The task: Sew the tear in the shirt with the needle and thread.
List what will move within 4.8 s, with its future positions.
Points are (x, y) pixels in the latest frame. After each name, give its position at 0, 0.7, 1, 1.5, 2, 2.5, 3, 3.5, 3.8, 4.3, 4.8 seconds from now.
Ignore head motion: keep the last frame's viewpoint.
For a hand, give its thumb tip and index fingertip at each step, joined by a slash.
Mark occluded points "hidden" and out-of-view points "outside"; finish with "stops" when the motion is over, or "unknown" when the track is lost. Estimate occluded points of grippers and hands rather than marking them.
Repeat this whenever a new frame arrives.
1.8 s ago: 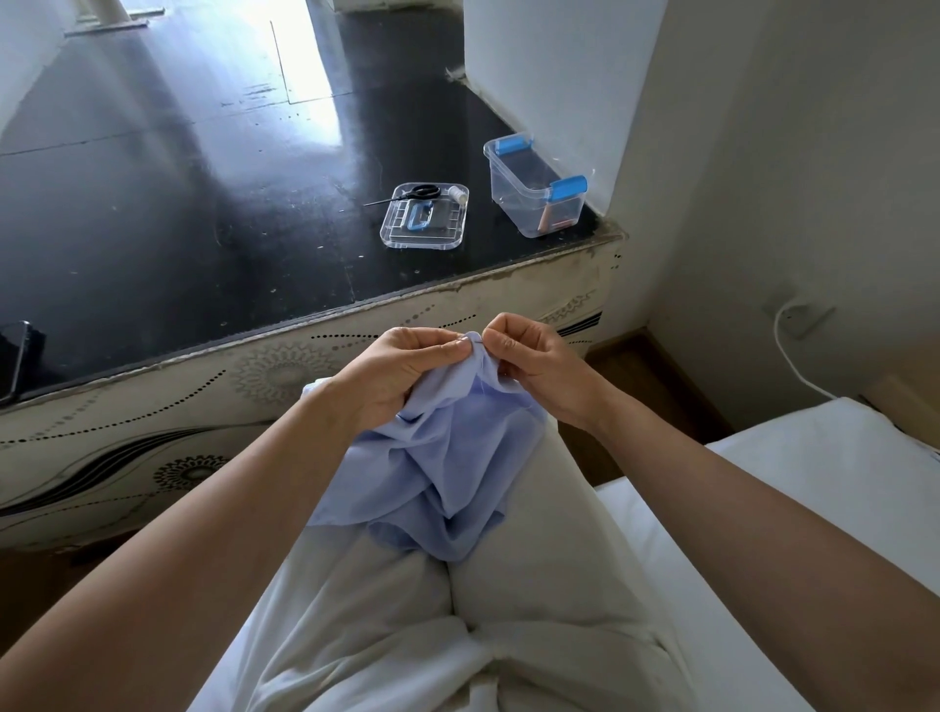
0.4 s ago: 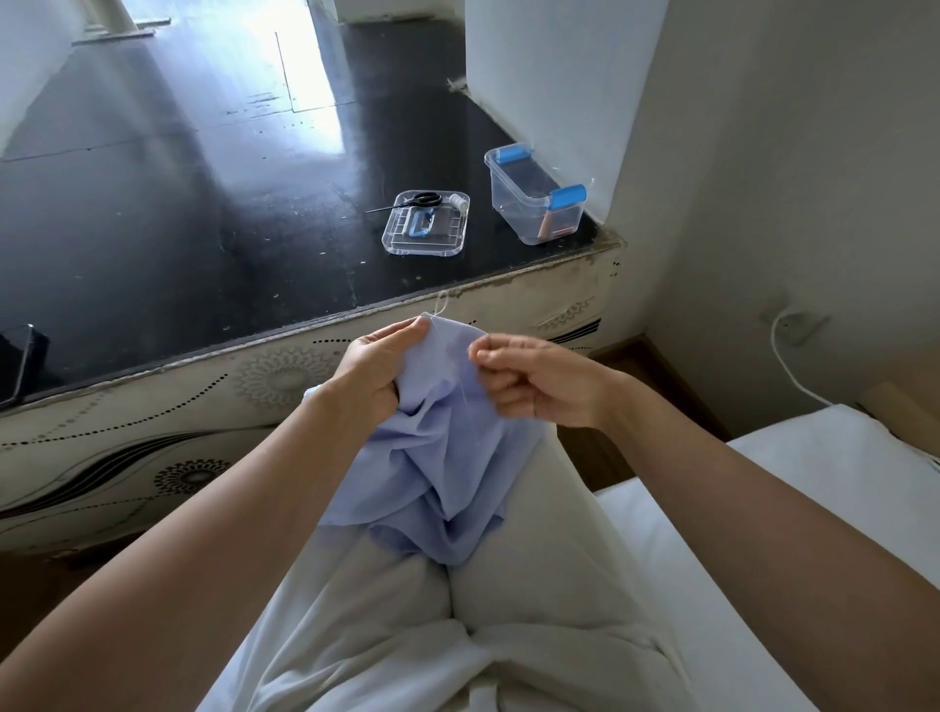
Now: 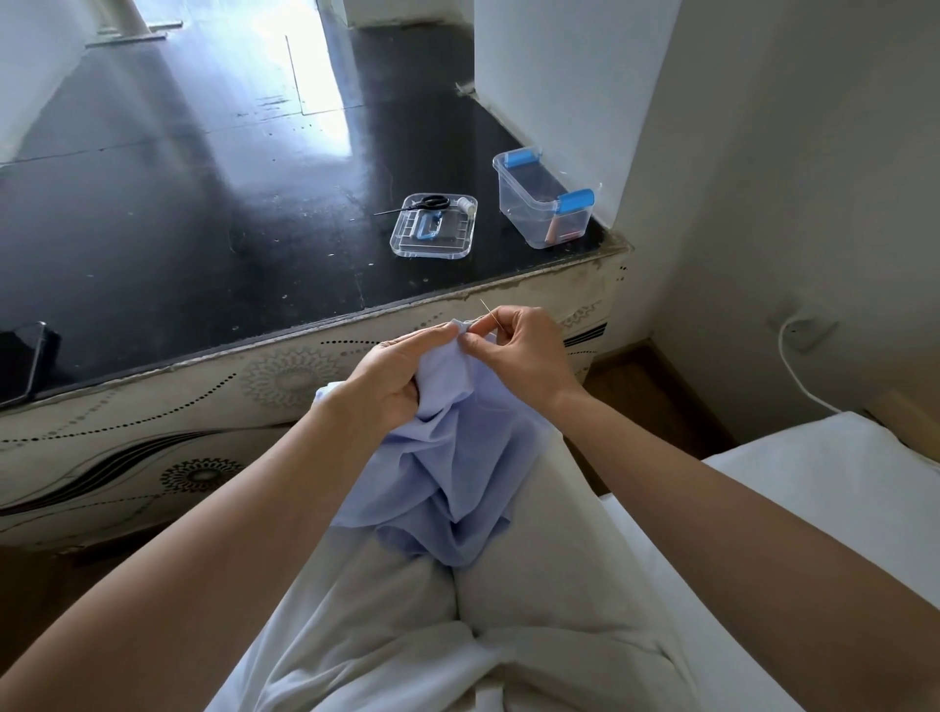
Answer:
sewing needle with white thread: (492, 314) (500, 338) (491, 326) (494, 356) (496, 353) (497, 353) (494, 353) (496, 352) (494, 346) (496, 344) (492, 334)
left hand: (464, 326)/(465, 334) (462, 336)/(461, 340) (473, 356)/(479, 356) (460, 362)/(458, 376) (466, 357)/(469, 359) (467, 356)/(473, 357) (468, 353)/(472, 360) (479, 357)/(484, 367) (483, 355)/(491, 364) (481, 349)/(487, 358) (488, 340)/(493, 357)
right hand: (454, 333)/(468, 339) (498, 338)/(497, 346) (497, 322)/(488, 346) (498, 353)/(516, 386) (501, 350)/(521, 388) (505, 353)/(523, 387) (500, 353)/(521, 385) (507, 344)/(513, 381) (502, 338)/(502, 371) (512, 333)/(515, 366) (502, 339)/(500, 357)

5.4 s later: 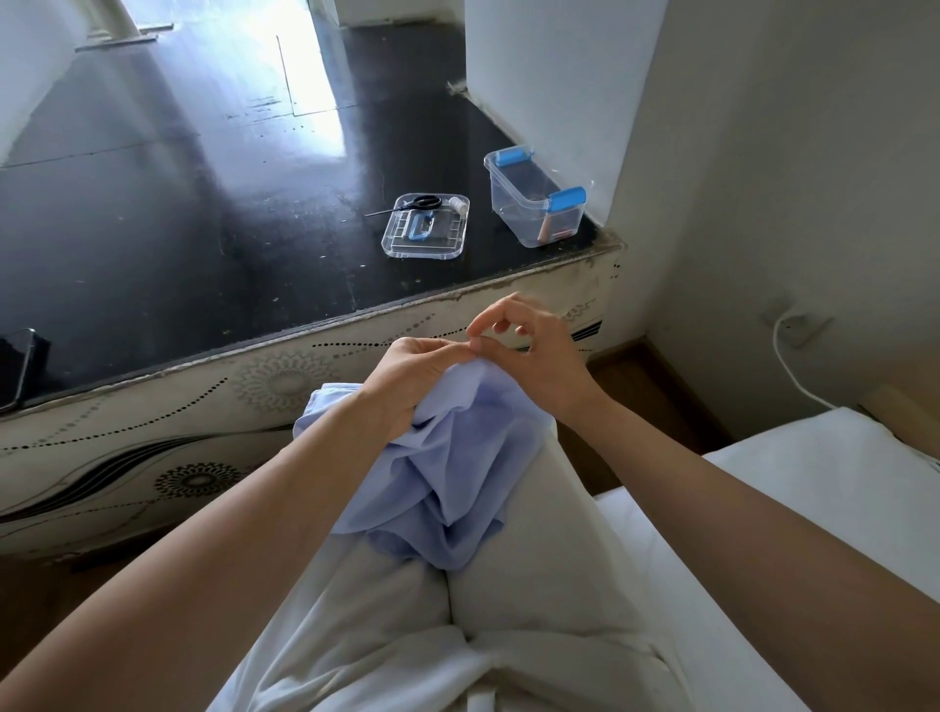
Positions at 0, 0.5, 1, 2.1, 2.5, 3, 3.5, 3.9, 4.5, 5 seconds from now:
sewing needle with white thread: (472, 336) (453, 320) (482, 349) (482, 378) (491, 328) (487, 356) (494, 369) stops
left hand: (482, 350)/(479, 359) (460, 350)/(463, 371) (448, 317)/(442, 343) (457, 335)/(460, 340) (472, 358)/(480, 367) (464, 366)/(451, 391) (466, 369)/(469, 378) (465, 367)/(470, 375) stops
right hand: (470, 338)/(470, 332) (452, 336)/(444, 335) (481, 365)/(479, 363) (482, 383)/(478, 381) (498, 323)/(493, 334) (491, 360)/(500, 378) (500, 378)/(505, 394) stops

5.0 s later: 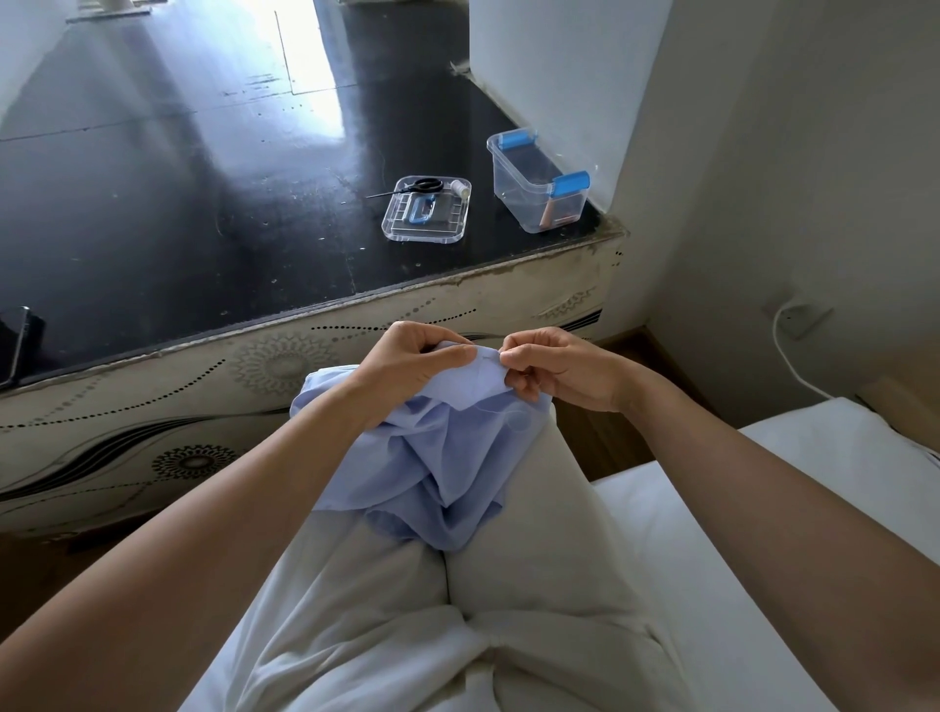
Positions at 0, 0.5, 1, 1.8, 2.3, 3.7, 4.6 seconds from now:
sewing needle with white thread: (495, 351) (491, 348) (483, 339) (479, 331) (467, 330) (451, 344) (468, 311)
left hand: (468, 349)/(477, 357) (473, 353)/(471, 369) (482, 344)/(481, 363) (480, 331)/(479, 349) (475, 340)/(467, 359) (451, 306)/(450, 327) (473, 346)/(477, 357)
right hand: (499, 356)/(505, 375) (499, 345)/(496, 365) (492, 341)/(492, 363) (487, 326)/(488, 316) (469, 323)/(466, 325) (449, 347)/(452, 353) (480, 323)/(477, 341)

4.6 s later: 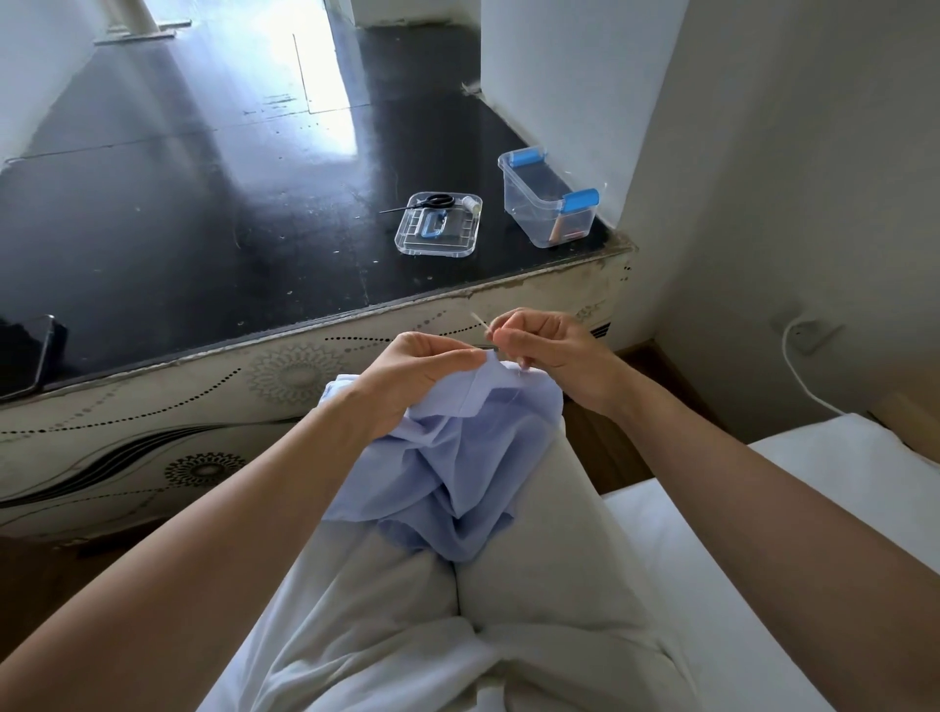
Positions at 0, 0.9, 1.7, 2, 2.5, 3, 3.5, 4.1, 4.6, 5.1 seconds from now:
sewing needle with white thread: (482, 323) (507, 364) (508, 361) (508, 360) (510, 357) (505, 346) (493, 346) (487, 336) (452, 346) (491, 341)
left hand: (485, 357)/(489, 368) (472, 369)/(472, 380) (475, 367)/(471, 379) (478, 365)/(480, 373) (479, 361)/(488, 369) (481, 352)/(484, 360) (493, 348)/(495, 364) (492, 341)/(490, 354) (465, 347)/(459, 358) (446, 320)/(452, 333)
right hand: (493, 335)/(490, 352) (510, 379)/(515, 385) (508, 369)/(514, 381) (511, 366)/(512, 381) (513, 353)/(514, 370) (511, 344)/(505, 359) (500, 352)/(491, 364) (490, 335)/(492, 326) (461, 348)/(455, 348) (489, 355)/(489, 362)

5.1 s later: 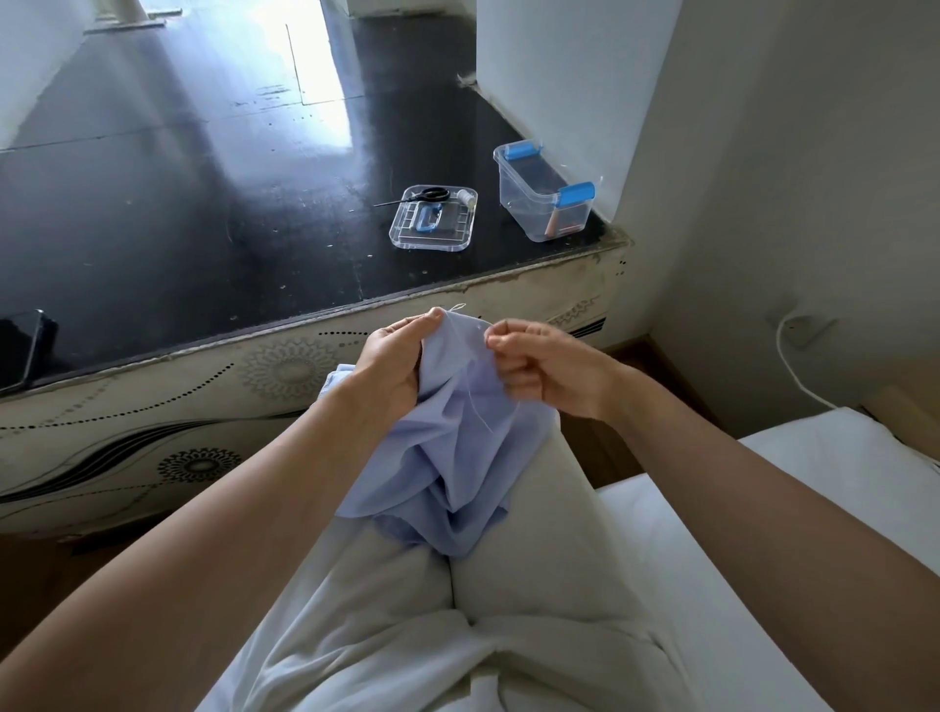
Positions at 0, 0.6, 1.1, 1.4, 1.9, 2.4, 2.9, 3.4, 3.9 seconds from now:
sewing needle with white thread: (486, 336) (459, 372) (523, 287) (492, 299) (494, 353) stops
left hand: (441, 315)/(447, 328) (453, 323)/(454, 335) (462, 329)/(465, 335) (475, 346)/(482, 352) (464, 361)/(458, 378) (471, 356)/(473, 365) (475, 356)/(475, 367) (478, 358)/(478, 370) (477, 358)/(479, 376)
right hand: (483, 350)/(484, 356) (459, 377)/(462, 381) (524, 308)/(502, 307) (497, 311)/(495, 335) (496, 358)/(502, 373) (508, 360)/(507, 374) stops

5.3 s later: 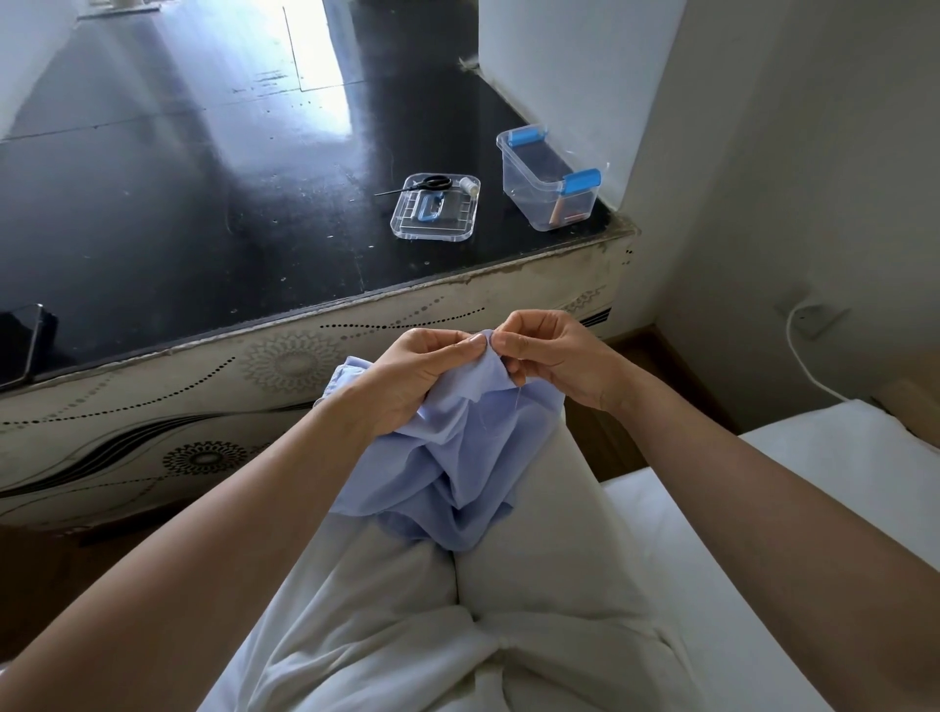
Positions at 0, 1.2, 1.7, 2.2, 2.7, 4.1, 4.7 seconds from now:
sewing needle with white thread: (489, 336) (483, 344) (466, 330) (489, 334) (483, 325) (496, 350) (495, 356)
left hand: (489, 339)/(494, 361) (444, 305)/(446, 323) (457, 312)/(462, 329) (458, 315)/(462, 319) (476, 339)/(481, 345) (474, 346)/(476, 352) (478, 352)/(476, 362)
right hand: (497, 340)/(492, 352) (485, 359)/(480, 364) (460, 334)/(470, 345) (497, 330)/(479, 347) (480, 318)/(492, 342) (499, 353)/(506, 373) (499, 354)/(505, 377)

